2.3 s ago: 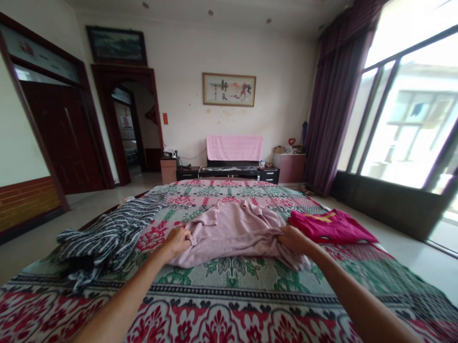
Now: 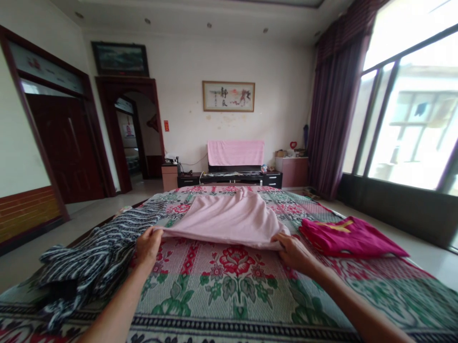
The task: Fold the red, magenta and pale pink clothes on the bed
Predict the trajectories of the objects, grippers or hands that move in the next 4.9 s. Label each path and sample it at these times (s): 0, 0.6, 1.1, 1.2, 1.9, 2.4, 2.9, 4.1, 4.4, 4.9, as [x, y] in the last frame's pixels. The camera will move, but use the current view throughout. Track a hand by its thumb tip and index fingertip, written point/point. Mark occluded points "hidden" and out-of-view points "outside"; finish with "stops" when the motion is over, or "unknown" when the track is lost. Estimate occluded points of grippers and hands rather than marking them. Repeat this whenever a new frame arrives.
pale pink T-shirt: [229, 220] [224, 226] [223, 231] stops
left hand: [160, 230]/[162, 230] [151, 233]/[153, 236] [156, 228]/[155, 238] [168, 228]/[166, 235] [219, 246]/[218, 243] stops
right hand: [285, 253]/[271, 244] [281, 260]/[275, 262] [286, 276]/[292, 284] [285, 261]/[292, 273] [279, 216]/[277, 219] [273, 217]/[272, 212] [273, 218]/[271, 215] [268, 223]/[258, 220] [266, 219]/[259, 219] [263, 218]/[261, 221]

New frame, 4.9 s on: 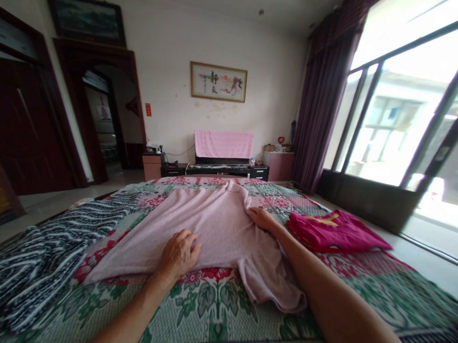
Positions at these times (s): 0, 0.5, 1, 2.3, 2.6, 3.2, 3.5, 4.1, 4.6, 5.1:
left hand: [197, 243]/[198, 240] [198, 244]/[198, 240] [198, 243]/[198, 241] [198, 243]/[198, 240] [198, 243]/[198, 239] [198, 244]/[198, 240] [198, 243]/[198, 240] [198, 244]/[198, 240] [240, 291]/[252, 272] [244, 283]/[250, 288]
right hand: [249, 211]/[247, 215] [239, 215]/[232, 214] [245, 210]/[238, 208] unknown

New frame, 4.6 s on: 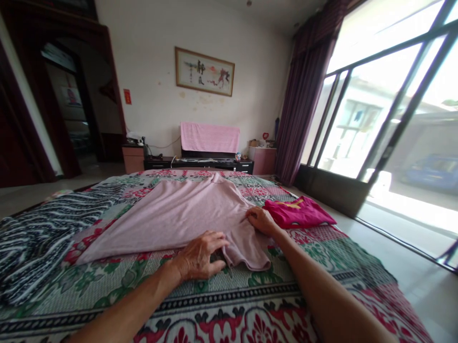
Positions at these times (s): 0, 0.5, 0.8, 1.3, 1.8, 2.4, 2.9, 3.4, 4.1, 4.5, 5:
left hand: [220, 259]/[230, 245] [223, 252]/[228, 255] [259, 275]/[252, 260] [266, 265]/[263, 274] [242, 244]/[246, 245] [260, 273]/[257, 275] [214, 207]/[214, 212] [211, 204]/[210, 209] [239, 234]/[242, 237] [235, 261]/[236, 261] [248, 262]/[250, 254]
right hand: [252, 217]/[247, 215] [255, 215]/[249, 215] [257, 213]/[250, 212] [259, 212]/[252, 210] [260, 223]/[248, 216] [259, 219]/[249, 216] [262, 215]/[250, 211] [254, 213]/[246, 208] [258, 214]/[250, 215] [258, 229]/[251, 223] [256, 222]/[248, 218]

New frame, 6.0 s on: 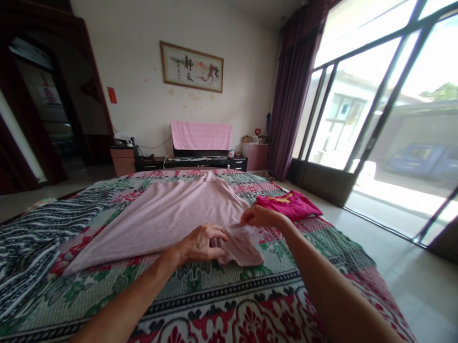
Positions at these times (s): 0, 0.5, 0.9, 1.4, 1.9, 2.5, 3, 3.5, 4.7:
left hand: [223, 256]/[229, 246] [221, 251]/[225, 254] [189, 231]/[196, 230] [83, 248]/[94, 244] [91, 249]/[84, 259] [85, 247]/[89, 237] [87, 246]/[94, 240] [88, 251]/[96, 247] unknown
right hand: [251, 224]/[242, 226] [265, 240]/[258, 243] [244, 242]/[239, 244] [249, 227]/[247, 229] [247, 216]/[252, 222] [248, 215]/[250, 215] [254, 215]/[254, 213] [259, 219]/[260, 222] [258, 244]/[252, 244]

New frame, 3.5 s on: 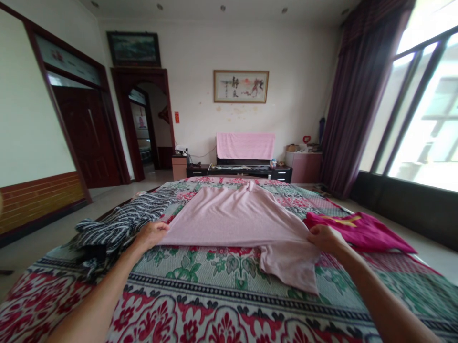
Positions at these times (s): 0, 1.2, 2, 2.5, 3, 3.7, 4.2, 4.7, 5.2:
pale pink T-shirt: [233, 219] [233, 220] [232, 205] [229, 205] [229, 205] [231, 205] [232, 213] [230, 216] [231, 219]
right hand: [310, 239]/[311, 243] [309, 265]/[301, 264] unknown

